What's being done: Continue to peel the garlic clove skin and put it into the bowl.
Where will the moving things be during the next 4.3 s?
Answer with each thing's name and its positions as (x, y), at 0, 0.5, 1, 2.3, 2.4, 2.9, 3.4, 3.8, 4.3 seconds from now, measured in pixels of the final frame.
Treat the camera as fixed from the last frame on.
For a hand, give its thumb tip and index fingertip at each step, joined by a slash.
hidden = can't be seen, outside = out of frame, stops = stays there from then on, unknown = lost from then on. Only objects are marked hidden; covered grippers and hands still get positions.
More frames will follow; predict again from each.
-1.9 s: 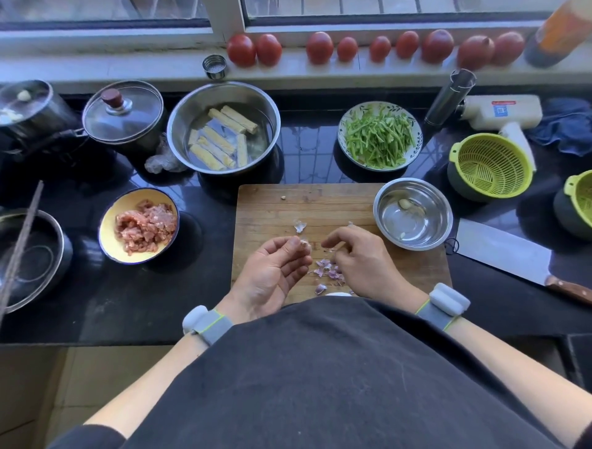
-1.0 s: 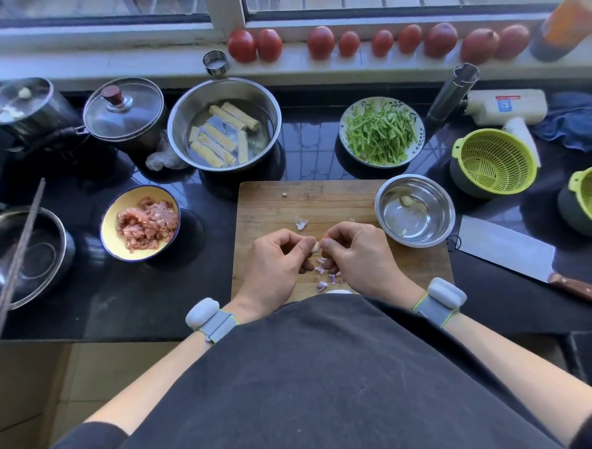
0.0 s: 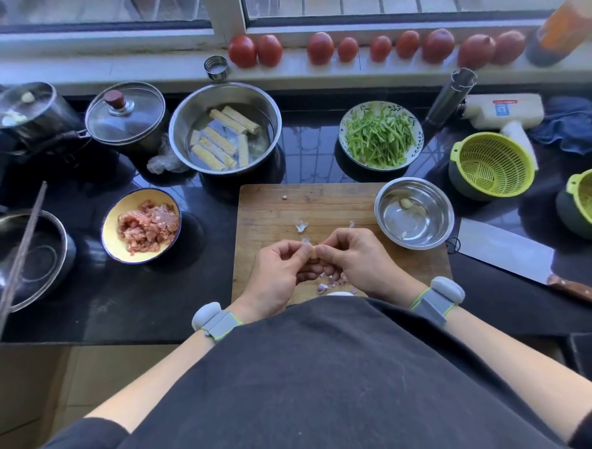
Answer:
pale garlic clove: (309, 247) (315, 256) (316, 241) (310, 234) (313, 235) (316, 238) (317, 242) stops
left hand: (309, 247)/(315, 253) (311, 246)/(308, 250) (318, 230)/(317, 254) (304, 232)/(313, 235) (307, 233)/(314, 237) (310, 236)/(311, 241) (314, 234)/(310, 248) (315, 238)/(312, 252) (317, 236)/(314, 249)
right hand: (316, 248)/(321, 256) (307, 263)/(323, 272) (309, 245)/(333, 249) (321, 239)/(317, 240) (322, 236)/(318, 234) (324, 239)/(321, 240) (320, 241)/(319, 243) (324, 245)/(325, 252) (320, 243)/(321, 251)

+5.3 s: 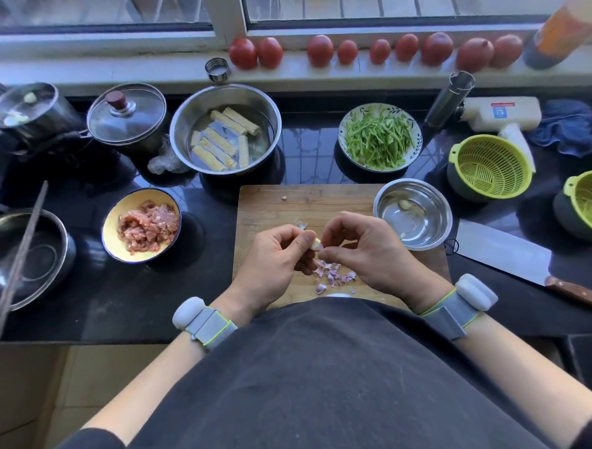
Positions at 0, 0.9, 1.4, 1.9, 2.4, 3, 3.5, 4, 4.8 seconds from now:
left hand: (310, 233)/(316, 248) (312, 234)/(312, 231) (315, 238)/(314, 238) (316, 238)/(314, 243) (311, 229)/(310, 238) (321, 241)/(314, 243) (322, 243)/(316, 247) (311, 238)/(308, 236) (321, 245)/(316, 233)
right hand: (318, 255)/(325, 245) (326, 239)/(328, 236) (324, 239)/(322, 237) (324, 239)/(323, 242) (329, 240)/(326, 242) (323, 237)/(323, 240) (324, 241)/(335, 247) (337, 239)/(341, 246) (329, 234)/(328, 239)

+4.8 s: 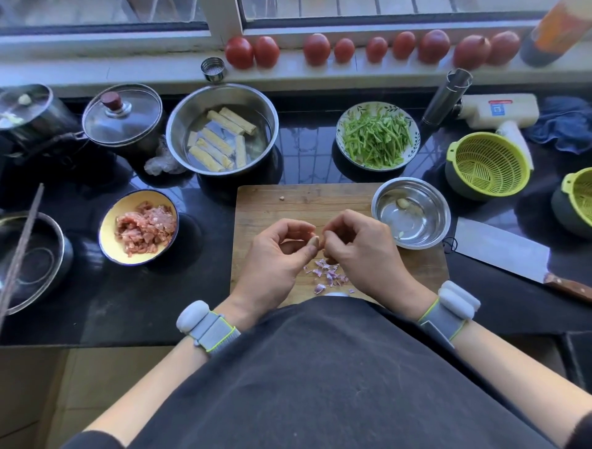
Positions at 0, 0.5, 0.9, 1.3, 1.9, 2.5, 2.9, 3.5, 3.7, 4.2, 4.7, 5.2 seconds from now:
pale garlic clove: (320, 241) (318, 242) (324, 247) (321, 241) (310, 238) (305, 242) (303, 247) (308, 250) (308, 251) (299, 248) (306, 250) (312, 247)
left hand: (319, 246)/(314, 234) (320, 251)/(314, 242) (324, 256)/(318, 248) (321, 246)/(315, 239) (311, 242)/(312, 228) (306, 243)/(304, 236) (302, 248)/(304, 239) (309, 252)/(310, 243) (308, 252)/(310, 245) (298, 250)/(298, 240) (306, 253)/(303, 246) (311, 255)/(310, 246)
right hand: (327, 234)/(326, 239) (320, 238)/(318, 243) (326, 244)/(330, 252) (324, 240)/(327, 247) (325, 235)/(323, 239) (323, 238)/(322, 246) (328, 244)/(334, 249) (307, 253)/(313, 262) (311, 254)/(317, 262) (326, 254)/(331, 266) (307, 256)/(310, 251) (312, 255)/(316, 251)

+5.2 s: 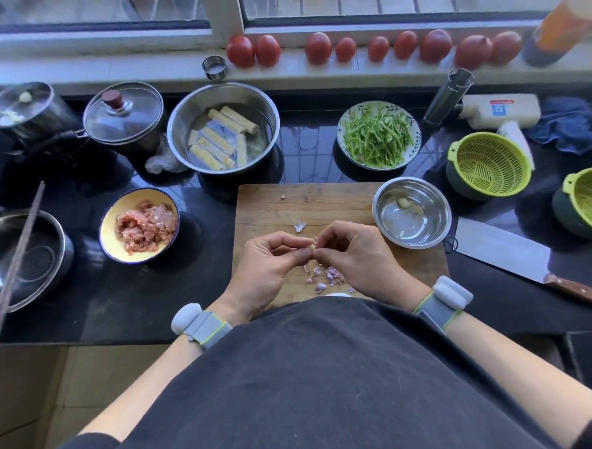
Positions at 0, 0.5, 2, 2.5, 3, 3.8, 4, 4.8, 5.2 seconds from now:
pale garlic clove: (313, 246) (312, 246) (314, 249) (307, 245) (305, 246) (311, 252) (305, 250) (316, 256) (401, 219)
left hand: (312, 253)/(311, 245) (310, 251)/(310, 242) (315, 254)/(315, 248) (305, 244)/(303, 240) (303, 243)/(300, 237) (310, 249)/(311, 243) (304, 249)/(306, 241) (316, 257)/(312, 258) (280, 257)/(292, 244)
right hand: (313, 254)/(317, 250) (317, 249)/(323, 247) (322, 250)/(325, 252) (328, 247)/(331, 249) (319, 248)/(320, 246) (324, 241)/(326, 245) (334, 236)/(339, 243) (315, 263)/(318, 255) (400, 217)/(396, 216)

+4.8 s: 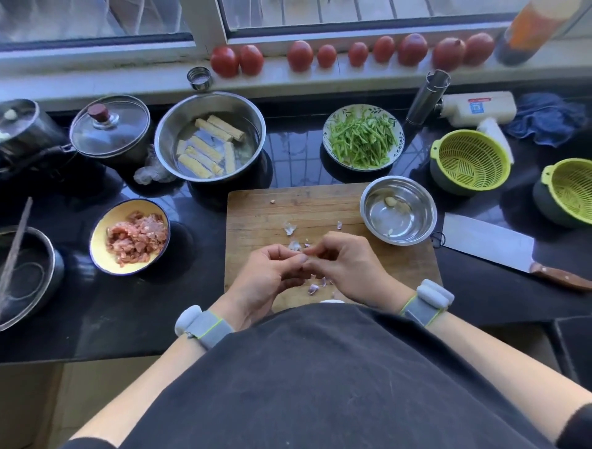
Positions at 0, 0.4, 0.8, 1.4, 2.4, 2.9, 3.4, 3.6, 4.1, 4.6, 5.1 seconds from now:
pale garlic clove: (304, 256) (386, 217) (389, 221) (393, 227) stops
purple-skinned garlic clove: hidden hidden hidden (298, 212) (320, 240) (313, 238) (312, 240) (311, 239) (303, 245) (310, 247) (309, 245)
left hand: (306, 258)/(302, 259) (272, 261)/(283, 247) (279, 263)/(279, 251) (297, 209)/(301, 221) (322, 249)/(323, 231) (310, 245)/(316, 230) (316, 248)/(315, 241) (309, 245)/(311, 240) (305, 253)/(303, 247) (305, 251)/(306, 248) (306, 249)/(311, 235)
right hand: (305, 264)/(308, 256) (387, 215)/(383, 215) (403, 207)/(393, 205) (300, 218)/(301, 211) (319, 238)/(318, 247) (318, 240)/(317, 246) (318, 238)/(321, 247) (319, 237)/(323, 246) (335, 249)/(330, 258) (313, 247)/(314, 255) (315, 247)/(314, 252)

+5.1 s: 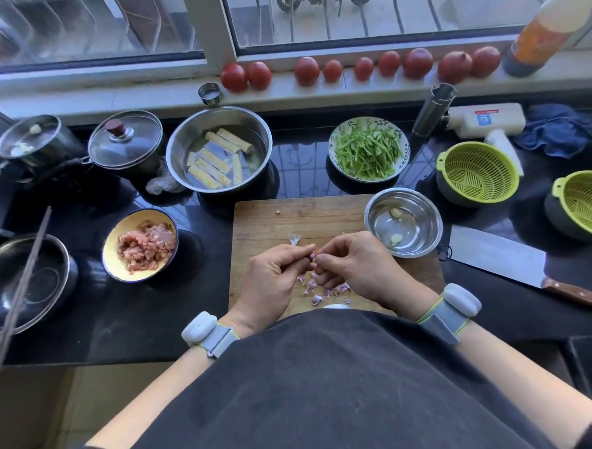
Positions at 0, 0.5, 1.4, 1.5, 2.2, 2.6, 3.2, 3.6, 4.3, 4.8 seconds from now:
purple-skinned garlic clove: (311, 256) (315, 264) (311, 260) (311, 262) (318, 271) (311, 262) (298, 260) (305, 263) (311, 263) (313, 261)
left hand: (308, 261)/(313, 246) (309, 266)/(316, 255) (306, 263)/(314, 250) (310, 268)/(315, 251) (311, 276)/(321, 261) (312, 270)/(318, 256) (300, 261)/(305, 253) (311, 268)/(305, 260) (309, 270)/(311, 262) (311, 269)/(310, 262)
right hand: (316, 258)/(316, 263) (322, 264)/(323, 273) (315, 262)/(314, 268) (316, 264)/(314, 269) (323, 274)/(322, 280) (315, 264)/(316, 275) (336, 267)/(341, 282) (306, 264)/(310, 261) (312, 266)/(316, 265) (316, 263)/(320, 266)

